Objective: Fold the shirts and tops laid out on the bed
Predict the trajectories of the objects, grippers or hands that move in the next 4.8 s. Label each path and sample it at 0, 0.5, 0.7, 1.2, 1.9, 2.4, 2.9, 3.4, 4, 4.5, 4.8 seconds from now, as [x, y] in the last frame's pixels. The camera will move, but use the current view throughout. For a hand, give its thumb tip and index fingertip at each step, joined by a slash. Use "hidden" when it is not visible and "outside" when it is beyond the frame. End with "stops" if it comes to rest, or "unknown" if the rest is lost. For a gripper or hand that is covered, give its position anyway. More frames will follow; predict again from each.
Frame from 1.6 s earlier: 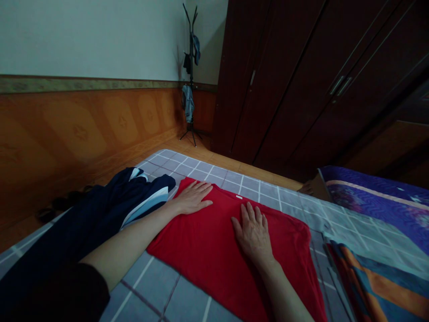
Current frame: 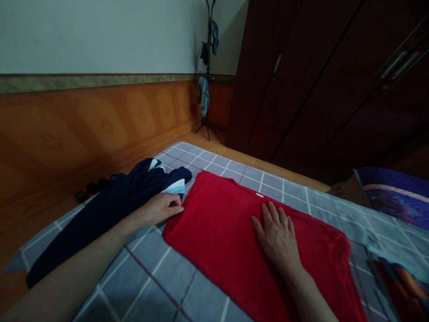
left hand: [183, 208]/[177, 213] [182, 218]/[177, 219] [179, 218]/[177, 220] [191, 214]/[198, 207] [235, 244]/[235, 211] [201, 216]/[201, 195] [226, 271]/[231, 235] [221, 271]/[236, 243] [215, 260]/[225, 229] [215, 260]/[223, 226] [215, 259]/[223, 225]
right hand: [256, 219]/[264, 205] [256, 218]/[264, 205] [255, 219]/[264, 206] [255, 219]/[264, 205] [255, 218]/[264, 205] [254, 218]/[264, 205] [241, 237]/[250, 218] [241, 278]/[247, 249] [218, 277]/[225, 242] [229, 237]/[236, 214] [250, 212]/[264, 200]

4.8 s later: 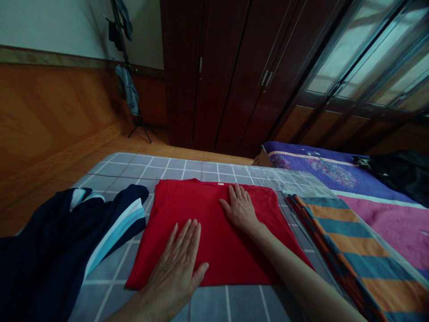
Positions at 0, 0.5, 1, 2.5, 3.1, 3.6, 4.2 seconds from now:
red T-shirt: [219, 227] [219, 227] [219, 227] [191, 232] [190, 230] [189, 232] [188, 221]
left hand: [204, 263]/[204, 227] [201, 262]/[197, 226] [183, 239]/[173, 209] [148, 197]/[150, 192] [162, 208]/[157, 191] [162, 213]/[159, 191] [157, 214]/[157, 191]
right hand: [218, 202]/[225, 187] [235, 201]/[238, 188] [267, 227]/[270, 210] [177, 211]/[179, 201] [157, 225]/[158, 229] [171, 203]/[162, 188] [180, 266]/[175, 279]

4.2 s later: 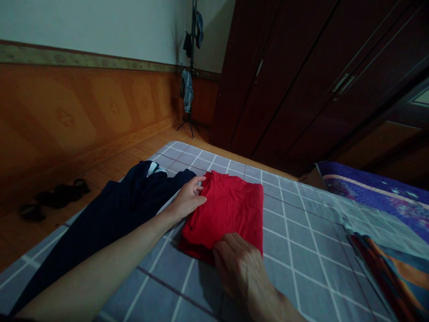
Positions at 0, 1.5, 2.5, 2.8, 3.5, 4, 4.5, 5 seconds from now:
red T-shirt: [228, 217] [246, 251] stops
left hand: [206, 200]/[208, 181] [227, 229]/[241, 214] [261, 269]/[266, 243] [264, 302]/[270, 257] [266, 311]/[266, 253] [290, 299]/[277, 238] [255, 235]/[247, 203] [250, 233]/[245, 203]
right hand: [222, 253]/[216, 262] [306, 309]/[291, 283] outside outside/[238, 250] [252, 231]/[242, 209] [263, 211]/[266, 197] [258, 215]/[260, 199] [250, 226]/[243, 207]

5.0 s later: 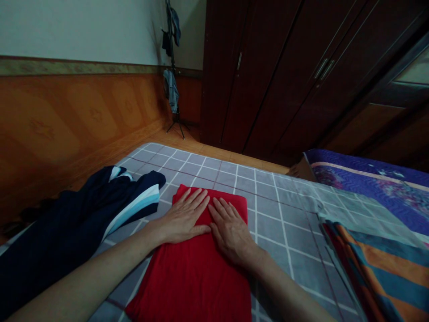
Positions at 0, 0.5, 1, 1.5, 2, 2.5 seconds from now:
right hand: [215, 224]/[209, 204] [225, 213]/[216, 214] [220, 218]/[213, 221] [217, 221]/[208, 217] [233, 208]/[225, 200] [218, 220]/[208, 205]

